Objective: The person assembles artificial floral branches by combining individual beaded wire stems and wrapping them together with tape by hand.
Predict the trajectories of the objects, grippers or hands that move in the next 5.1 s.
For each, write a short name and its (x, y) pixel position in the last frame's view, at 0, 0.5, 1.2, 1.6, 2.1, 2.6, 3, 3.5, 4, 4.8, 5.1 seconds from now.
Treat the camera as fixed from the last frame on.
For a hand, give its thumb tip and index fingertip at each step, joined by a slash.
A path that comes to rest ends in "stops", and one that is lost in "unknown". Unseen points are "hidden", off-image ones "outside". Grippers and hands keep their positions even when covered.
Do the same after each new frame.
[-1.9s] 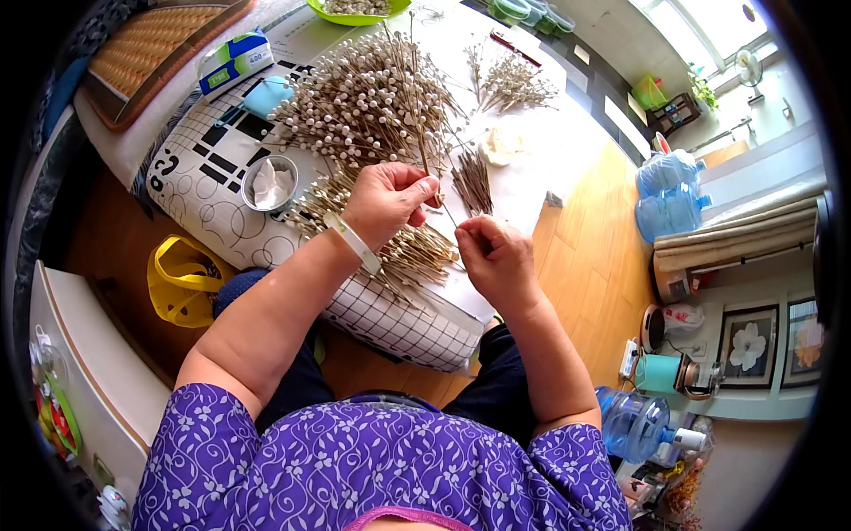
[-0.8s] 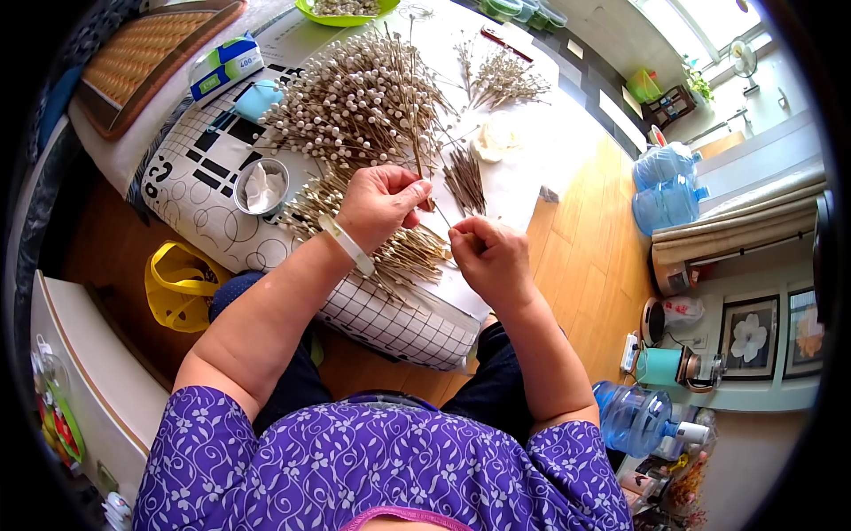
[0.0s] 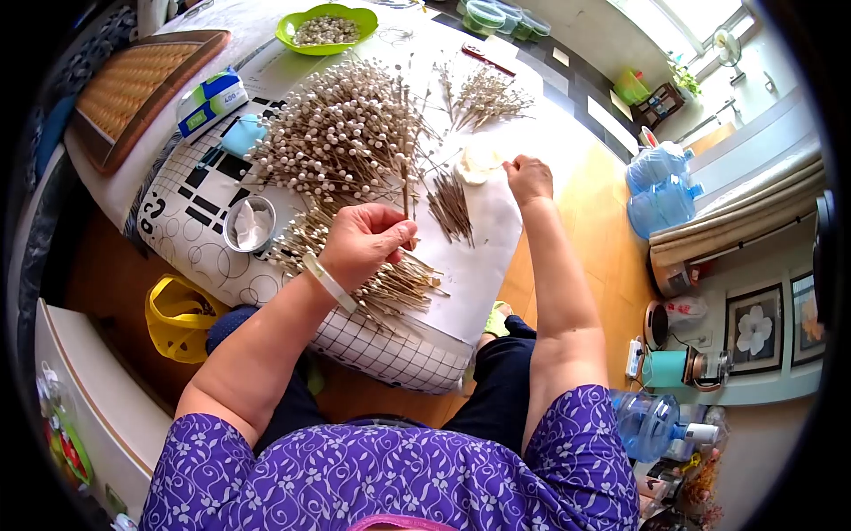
beaded wire branch: (406, 170) (430, 179) (450, 185) (451, 179) (460, 175) (453, 176) (445, 175) (453, 175) (452, 177) (445, 179) (424, 171)
left hand: (412, 224)/(414, 229) (425, 261)/(424, 264) (436, 263)/(444, 263) (435, 261)/(440, 260) (435, 260)/(442, 262) (436, 258)/(441, 266) (436, 258)/(435, 271) (433, 257)/(433, 266) (433, 258)/(432, 267) (411, 227)/(421, 230) (416, 224)/(421, 228)
right hand: (503, 165)/(513, 172) (416, 229)/(420, 236) (442, 224)/(436, 233) (439, 221)/(436, 231) (444, 221)/(436, 231) (436, 222)/(431, 232) (434, 229)/(427, 240) (437, 229)/(432, 238) (441, 226)/(437, 233) (436, 243)/(433, 249) (412, 254)/(412, 259)

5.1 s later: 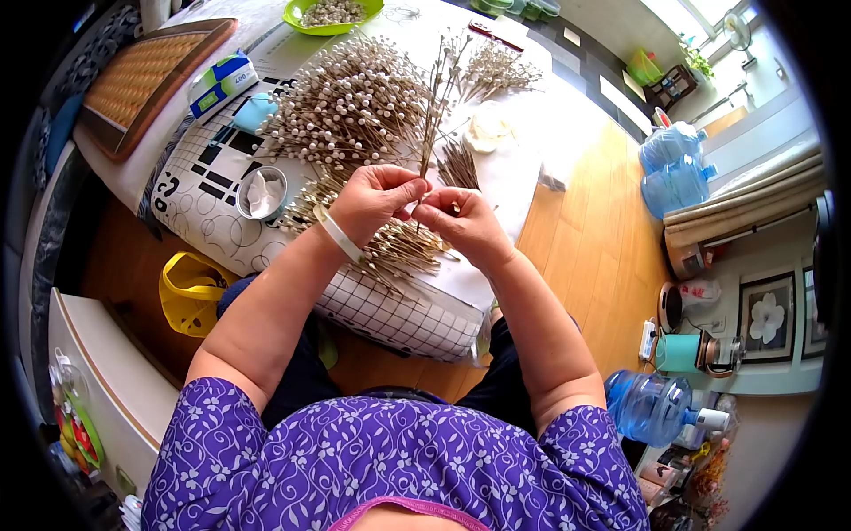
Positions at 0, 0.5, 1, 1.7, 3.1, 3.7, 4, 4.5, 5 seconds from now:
beaded wire stem bunch: hidden hidden hidden hidden (362, 93) (374, 127) (349, 107) (318, 84) (331, 90)
left hand: (422, 183)/(428, 188) (415, 177)/(415, 177) (420, 181)/(421, 178) (412, 169)/(412, 163) (362, 119)/(361, 137) (397, 159)/(405, 159) (398, 154)/(402, 157) (341, 121)/(345, 128) (350, 128)/(355, 130)
right hand: (419, 212)/(420, 219) (410, 217)/(414, 226) (415, 221)/(416, 228) (428, 213)/(426, 219) (436, 154)/(442, 154) (413, 162)/(413, 172) (421, 195)/(422, 199) (430, 192)/(436, 187) (416, 156)/(428, 169)

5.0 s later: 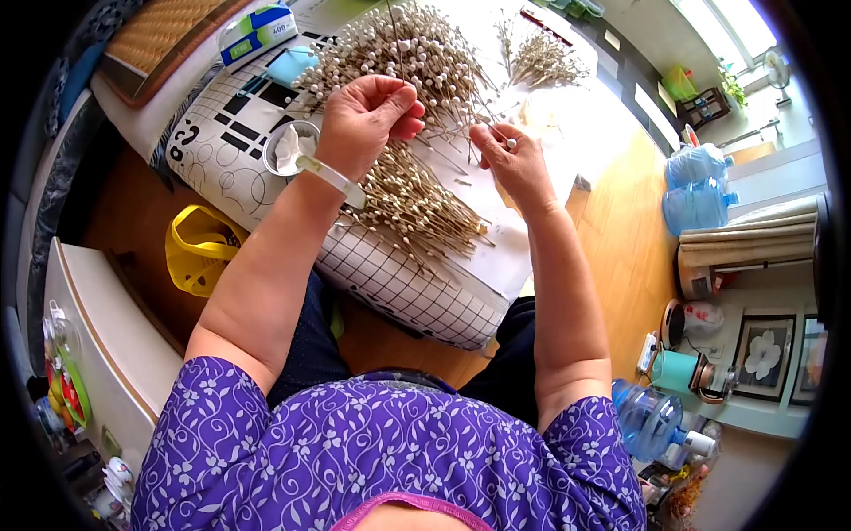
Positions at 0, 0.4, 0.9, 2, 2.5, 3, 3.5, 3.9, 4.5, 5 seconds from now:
beaded wire stem bunch: (396, 46) (414, 51) (402, 47) (479, 95) (493, 102) (504, 108) (478, 94) (439, 57) (425, 43) (491, 91)
left hand: (412, 90)/(415, 93) (421, 100)/(422, 99) (416, 99)/(413, 98) (471, 171)/(469, 176) (476, 175)/(476, 184) (481, 183)/(483, 191) (463, 156)/(462, 166) (428, 123)/(428, 130) (424, 125)/(424, 133) (477, 173)/(476, 184)
right hand: (472, 132)/(479, 148) (466, 214)/(472, 207) (468, 213)/(473, 211) (479, 174)/(477, 172) (488, 172)/(482, 175) (486, 171)/(483, 178) (491, 166)/(482, 166) (458, 217)/(471, 213) (480, 185)/(478, 191) (487, 170)/(483, 171)

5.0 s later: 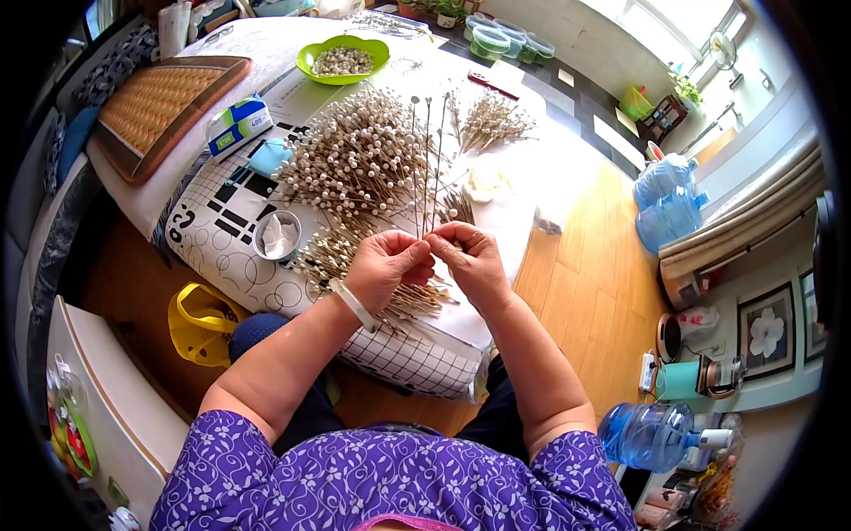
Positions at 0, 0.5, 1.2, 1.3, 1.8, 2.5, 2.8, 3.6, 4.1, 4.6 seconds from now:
beaded wire stem bunch: (427, 173) (434, 175) (441, 178) (443, 181) (451, 179) (415, 160) (412, 150) (417, 152) (401, 145) (402, 157)
thin glue applicator stick: hidden hidden hidden hidden hidden hidden hidden (499, 173) (491, 173) (433, 235)
left hand: (423, 244)/(425, 253) (426, 245)/(427, 252) (431, 248)/(435, 252) (432, 250)/(435, 254) (435, 253)/(435, 260) (405, 226)/(409, 231) (405, 227)/(407, 234) (408, 225)/(410, 231) (399, 218)/(403, 224) (405, 226)/(408, 229)
right hand: (431, 240)/(429, 241) (445, 227)/(440, 228) (443, 232)/(443, 238) (440, 233)/(440, 240) (437, 238)/(438, 244) (472, 230)/(479, 230) (501, 198)/(502, 201) (516, 164)/(511, 165) (504, 165)/(503, 168) (445, 240)/(447, 244)

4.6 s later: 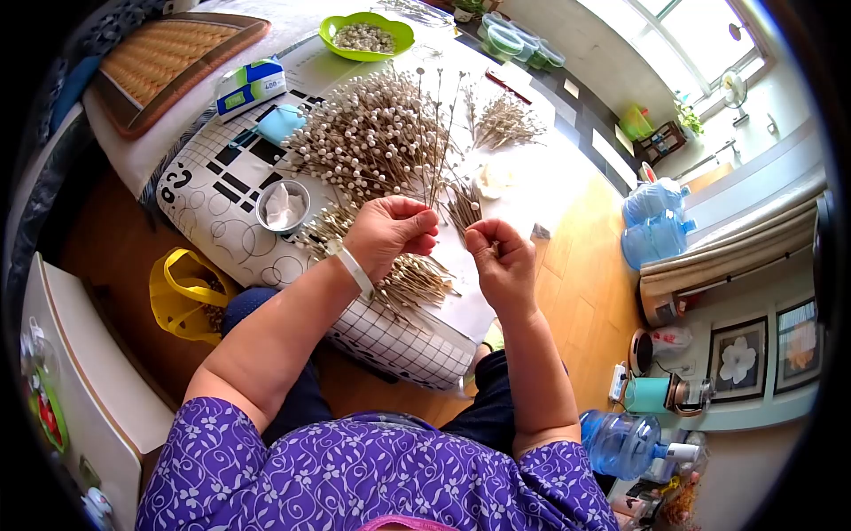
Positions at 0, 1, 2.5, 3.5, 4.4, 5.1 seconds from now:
beaded wire stem bunch: (437, 143) (433, 143) (422, 143) (407, 141) (415, 141) (474, 173)
thin glue applicator stick: (457, 226) (448, 220) (438, 229) (437, 226) (438, 226) hidden
left hand: (431, 212)/(432, 216) (431, 203)/(437, 209) (434, 207)/(438, 208) (434, 202)/(438, 208) (434, 205)/(440, 207) (460, 251)/(462, 260)
right hand: (468, 232)/(470, 236) (457, 229)/(456, 232) (441, 240)/(444, 238) (438, 236)/(439, 230) (444, 237)/(445, 233) (467, 226)/(457, 223)

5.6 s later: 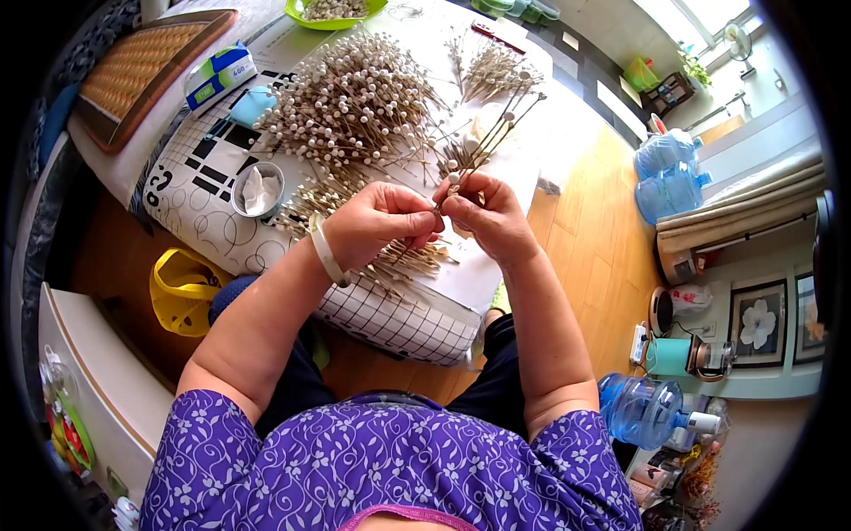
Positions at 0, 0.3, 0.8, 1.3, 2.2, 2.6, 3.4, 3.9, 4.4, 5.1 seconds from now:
beaded wire stem bunch: (484, 146) (486, 144) (491, 146) (485, 145) (492, 154) (490, 160) (497, 158) (501, 159) (498, 155) (485, 149)
left hand: (431, 219)/(439, 227) (435, 220)/(441, 230) (432, 213)/(438, 210) (428, 207)/(432, 209) (433, 213)/(435, 215) (433, 216)/(436, 215) (436, 212)/(440, 199) (429, 204)/(437, 197) (425, 200)/(428, 194) (432, 209)/(434, 213)
right hand: (450, 198)/(444, 197) (444, 207)/(441, 204) (444, 190)/(445, 195) (436, 187)/(440, 192) (456, 203)/(451, 200) (448, 202)/(444, 209) (450, 202)/(443, 203) (446, 198)/(440, 197) stops

